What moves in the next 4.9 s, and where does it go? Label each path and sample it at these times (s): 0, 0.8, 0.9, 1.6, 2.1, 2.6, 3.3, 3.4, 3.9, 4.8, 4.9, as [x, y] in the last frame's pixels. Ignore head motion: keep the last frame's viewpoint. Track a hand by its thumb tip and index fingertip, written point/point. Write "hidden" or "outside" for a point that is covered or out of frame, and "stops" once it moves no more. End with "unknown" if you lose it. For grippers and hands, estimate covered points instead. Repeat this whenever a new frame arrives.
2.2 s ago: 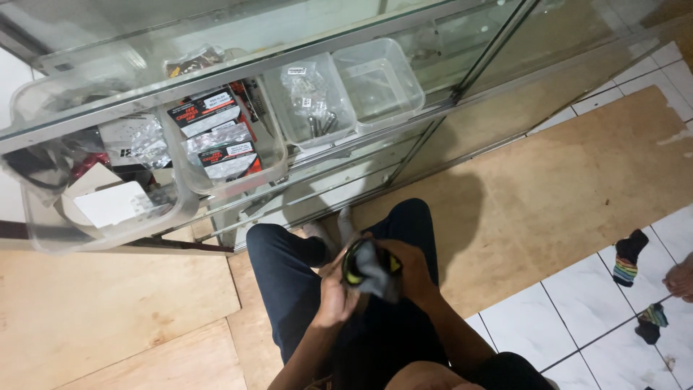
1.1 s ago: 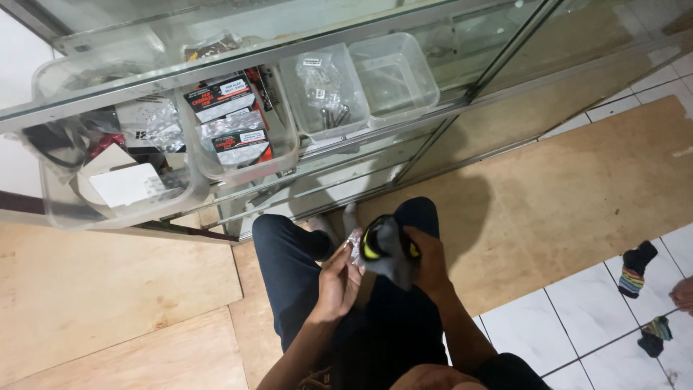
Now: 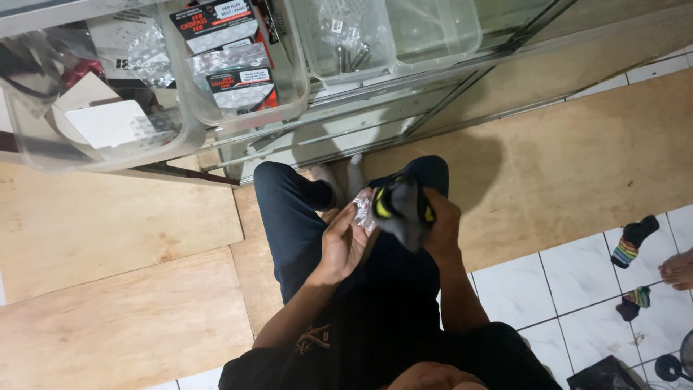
grey sock with black and yellow trim: [403, 212] [399, 213] [406, 212] [388, 217] [399, 213] [379, 236] [390, 216] [393, 215] [398, 212] [380, 230] [391, 216]
small clear plastic parts packet: [365, 209] [363, 216] [364, 212] [358, 218] [363, 217] [361, 219] [359, 222] [359, 220] [364, 221] [361, 225] [361, 225]
left hand: [351, 208]/[369, 191] [351, 213]/[368, 197] [350, 211]/[368, 196] [353, 213]/[367, 200] [351, 215]/[364, 207] [350, 209]/[375, 196] [335, 207]/[372, 197] [337, 207]/[374, 198] [337, 208]/[373, 200] [336, 206]/[374, 195] [338, 206]/[377, 195]
right hand: [407, 213]/[417, 195] [404, 215]/[408, 196] [412, 212]/[418, 196] [392, 224]/[399, 200] [400, 216]/[406, 198] [386, 233]/[386, 211] [392, 225]/[401, 200] [398, 221]/[407, 199] [401, 221]/[409, 195] [382, 236]/[389, 210] [389, 226]/[399, 201]

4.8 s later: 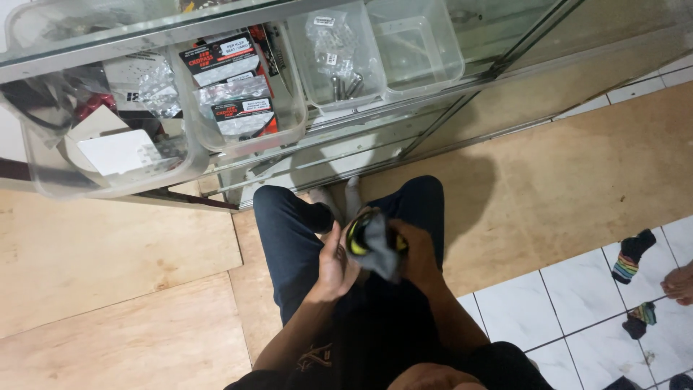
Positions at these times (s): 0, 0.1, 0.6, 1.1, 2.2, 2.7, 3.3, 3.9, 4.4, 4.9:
grey sock with black and yellow trim: [377, 245] [387, 231] [388, 244] [398, 250] [395, 229] [394, 229] [396, 229] [389, 243] stops
small clear plastic parts packet: [358, 240] [358, 240] [352, 223] [357, 230] [357, 226] [356, 230] [357, 226] stops
left hand: [333, 222]/[370, 211] [335, 222]/[373, 211] [352, 230]/[357, 217] [364, 237]/[366, 226] [361, 235]/[364, 234] [360, 233]/[362, 230] [353, 228]/[363, 229] [350, 229]/[363, 225] [349, 226]/[362, 220] [354, 230]/[364, 222]
right hand: [379, 250]/[385, 225] [386, 240]/[394, 215] [373, 247]/[373, 228] [387, 249]/[379, 233] [399, 231]/[406, 206] [408, 223]/[404, 212] [417, 212]/[402, 207] [409, 223]/[401, 212] [400, 233]/[396, 220] [408, 227]/[398, 219]

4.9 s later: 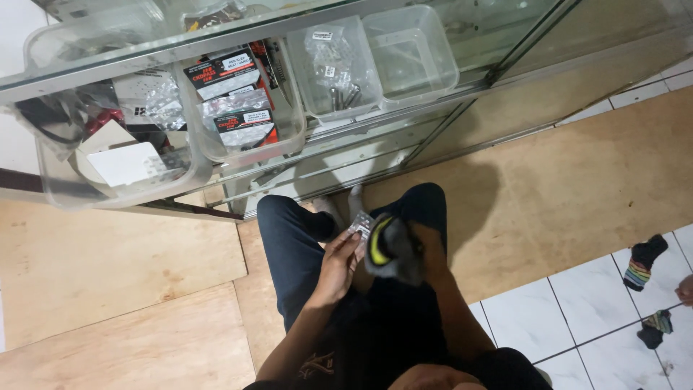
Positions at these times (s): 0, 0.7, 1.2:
left hand: [356, 237]/[366, 229] [354, 240]/[363, 235] [356, 240]/[364, 244]

